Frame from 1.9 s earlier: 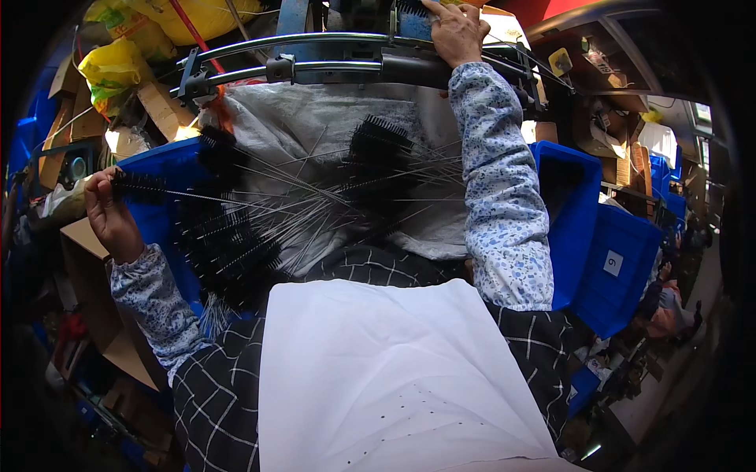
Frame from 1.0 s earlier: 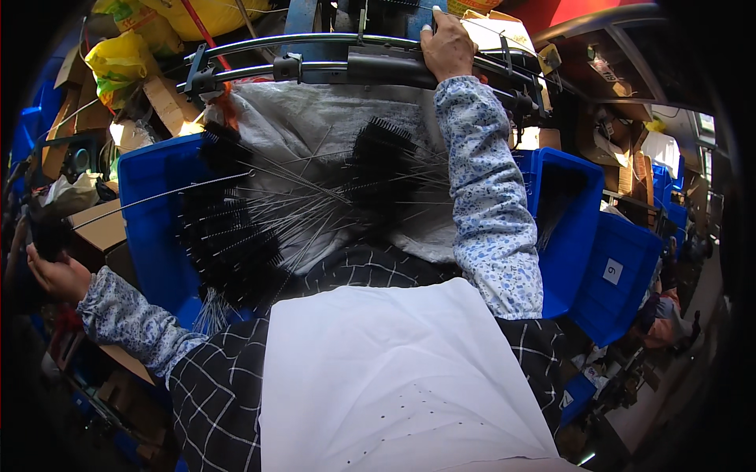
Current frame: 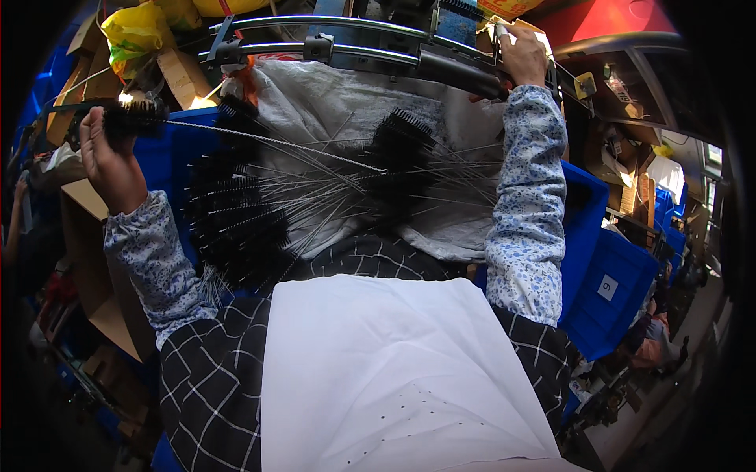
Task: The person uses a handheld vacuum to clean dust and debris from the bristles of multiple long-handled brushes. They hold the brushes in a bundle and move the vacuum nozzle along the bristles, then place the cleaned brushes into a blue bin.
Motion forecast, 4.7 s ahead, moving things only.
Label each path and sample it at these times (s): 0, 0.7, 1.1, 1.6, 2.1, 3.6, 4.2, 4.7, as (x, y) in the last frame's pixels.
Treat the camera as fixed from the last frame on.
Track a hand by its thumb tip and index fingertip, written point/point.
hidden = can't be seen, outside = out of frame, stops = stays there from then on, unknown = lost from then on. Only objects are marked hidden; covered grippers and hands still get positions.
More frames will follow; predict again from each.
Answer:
black bristle wire brush: (151, 119) (345, 101) (466, 23) (464, 16) (472, 13) (478, 12) hidden hidden
black bristle wire brush: hidden hidden hidden (240, 129) (186, 123) (212, 82) (372, 109) (463, 16)
left hand: (93, 120)/(102, 108) (302, 75)/(314, 85) (213, 128)/(212, 125) (212, 119)/(214, 119) (149, 110)/(157, 107) (152, 80)/(164, 63) (334, 87)/(344, 87) (221, 94)/(221, 98)
right hand: (500, 28)/(505, 23) (372, 116)/(352, 109) (476, 29)/(478, 19) (480, 24)/(473, 15) (488, 42)/(502, 26) (508, 28)/(515, 23) (400, 112)/(388, 101) (474, 24)/(475, 16)

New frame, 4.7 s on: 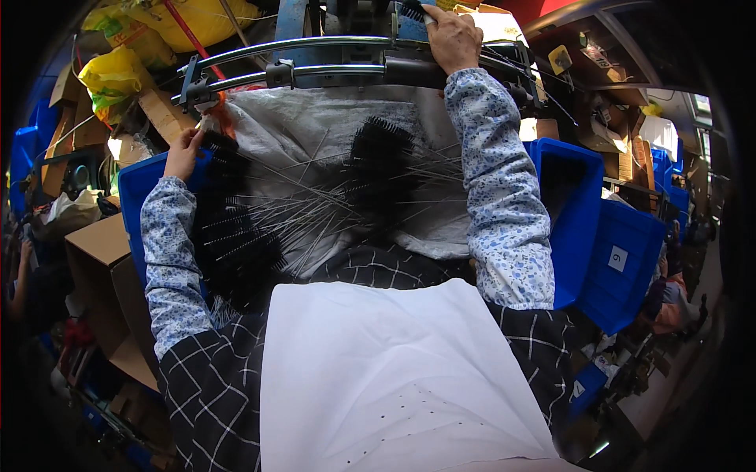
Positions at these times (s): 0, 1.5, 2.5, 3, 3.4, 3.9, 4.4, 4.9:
black bristle wire brush: (417, 13) hidden (443, 12) hidden hidden hidden hidden hidden
black bristle wire brush: (224, 145) (108, 181) (248, 110) (326, 142) (416, 12) (418, 13) (414, 7) (426, 9)
black bristle wire brush: hidden hidden hidden hidden hidden (223, 239) (125, 298) (160, 263)
machine sliding carriage with black grip: (419, 71) (369, 65) (422, 73) stops
left hand: (201, 131)/(202, 134) (68, 200)/(73, 183) (171, 112)/(192, 92) (268, 146)/(280, 135) (222, 261)/(219, 263) (197, 249)/(203, 251) (99, 316)/(103, 296) (98, 279)/(97, 259)
right hand: (429, 18)/(429, 10) (407, 22)/(417, 5) (483, 21)/(483, 17) (357, 131)/(352, 117) (431, 18)/(431, 11) (430, 18)/(431, 11) (434, 15)/(427, 7) (447, 31)/(459, 13)

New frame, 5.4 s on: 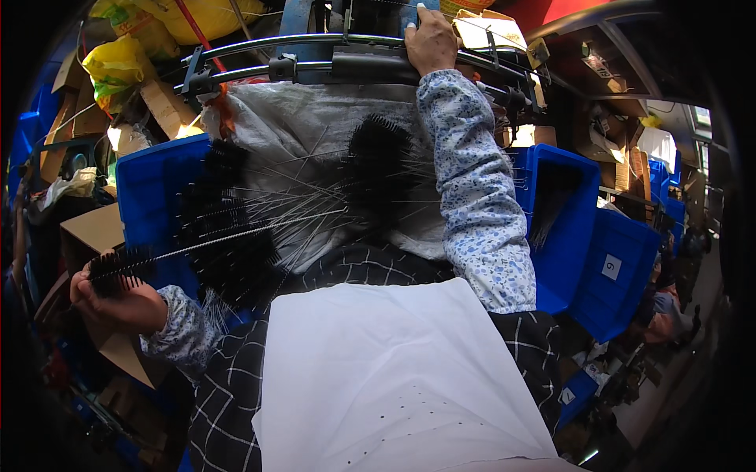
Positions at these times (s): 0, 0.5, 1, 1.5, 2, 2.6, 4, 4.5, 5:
black bristle wire brush: (136, 264) (161, 248) (209, 187) (323, 175) (416, 14) (417, 9) hidden (440, 22) hidden
black bristle wire brush: hidden hidden hidden hidden hidden hidden (134, 235) (218, 183) (348, 69)
machine sliding carriage with black grip: (376, 64) (348, 68) (417, 72) (417, 72) (417, 72) (417, 72) (393, 67) (413, 73) (413, 73)
left hand: (81, 286)/(81, 266) (93, 265)/(95, 248) (139, 210)/(144, 194) (260, 181)/(268, 172) (201, 234)/(201, 239) (200, 229)/(200, 232) (105, 241)/(88, 236) (154, 193)/(160, 175) (210, 198)/(211, 189)
right hand: (411, 25)/(422, 8) (388, 21)/(400, 3) (471, 17)/(477, 14) (363, 175)/(352, 151) (427, 21)/(432, 10) (437, 18)/(433, 2) (429, 27)/(438, 10) (491, 48)/(485, 44) (369, 84)/(367, 71)

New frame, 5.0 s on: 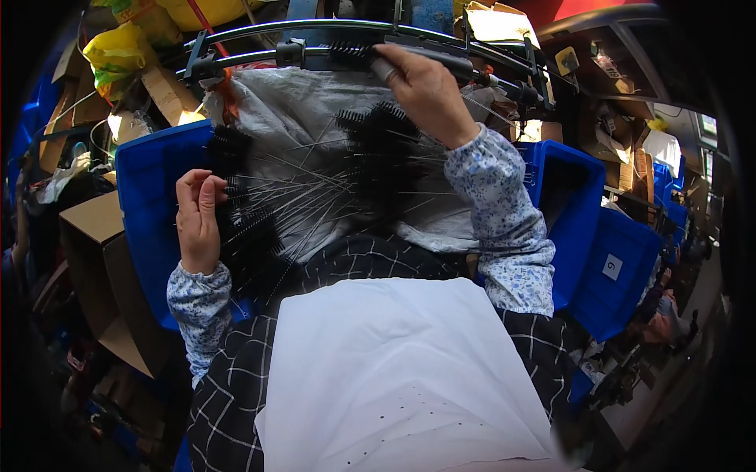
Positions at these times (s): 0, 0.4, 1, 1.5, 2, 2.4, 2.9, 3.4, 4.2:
black bristle wire brush: (360, 55) (426, 3) (431, 3) (438, 2) (444, 1) (449, 1) hidden hidden hidden
black bristle wire brush: hidden hidden (223, 193) (97, 244) (126, 221) (201, 176) (320, 154) (436, 6) (432, 2)
machine sliding carriage with black grip: (435, 65) (435, 65) (423, 59) (388, 53) (364, 54) (432, 60) stops
left hand: (212, 185)/(214, 176) (200, 209)/(194, 206) (187, 195)/(192, 193) (75, 262)/(71, 248) (95, 241)/(87, 219) (140, 189)/(144, 168) (244, 149)/(255, 136) (218, 210)/(215, 205) (231, 206)/(225, 201)
right hand: (382, 71)/(379, 58) (440, 11)/(441, 2) (453, 21)/(465, 0) (425, 16)/outside (407, 10)/outside (477, 9)/(485, 7) (410, 138)/(396, 121) (450, 16)/(452, 7) (449, 9)/outside

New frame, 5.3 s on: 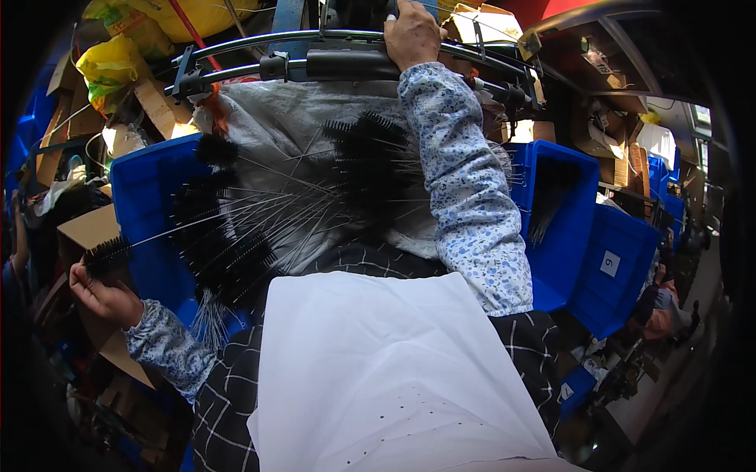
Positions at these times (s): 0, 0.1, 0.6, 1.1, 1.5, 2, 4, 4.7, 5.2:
black bristle wire brush: (116, 253) (111, 258) (123, 241) (236, 158) (286, 158) (404, 9) hidden (441, 6) hidden
black bristle wire brush: hidden hidden hidden hidden hidden hidden (98, 255) (171, 173) (328, 90)
machine sliding carriage with black grip: (351, 64) (338, 63) (391, 66) (404, 69) (404, 69) (404, 69) (345, 64) (409, 67) (409, 67)
left hand: (80, 271)/(80, 258) (72, 277)/(71, 263) (81, 259)/(80, 245) (164, 164)/(174, 149) (217, 183)/(223, 162) (175, 244)/(178, 250) (73, 261)/(64, 263) (104, 192)/(109, 173) (204, 162)/(216, 155)
right hand: (391, 17)/outside (384, 14)/outside (427, 24)/(439, 7) (493, 58)/(487, 51) (308, 152)/(305, 144) (416, 16)/(416, 7) (388, 14)/outside (490, 32)/(485, 28) (356, 97)/(352, 82)

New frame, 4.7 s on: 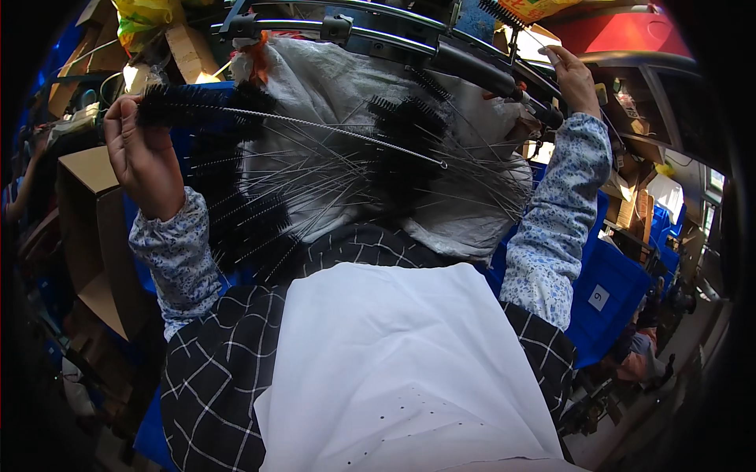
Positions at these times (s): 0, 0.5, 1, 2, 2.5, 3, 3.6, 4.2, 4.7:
black bristle wire brush: (207, 107) (395, 64) (480, 13) (484, 9) (465, 2) hidden hidden (503, 21) (523, 158)
black bristle wire brush: hidden hidden hidden (89, 189) (85, 207) (108, 183) (125, 174) hidden hidden
machine sliding carriage with black grip: (477, 66) (477, 66) (477, 66) (465, 63) (447, 54) (420, 47) (443, 54) (481, 73) (481, 73)
left hand: (125, 112)/(135, 92) (248, 103)/(260, 100) (190, 167)/(189, 174) (65, 196)/(63, 187) (69, 203)/(61, 194) (74, 195)/(74, 181) (94, 182)/(96, 171) (197, 158)/(189, 142) (459, 230)/(460, 223)
right hand: (548, 54)/(543, 49) (422, 78)/(419, 64) (492, 23)/(494, 18) (497, 35)/(512, 24) (484, 27)/(496, 16) (461, 13)/outside (483, 25)/(497, 11) (541, 51)/(540, 46) (517, 203)/(513, 184)

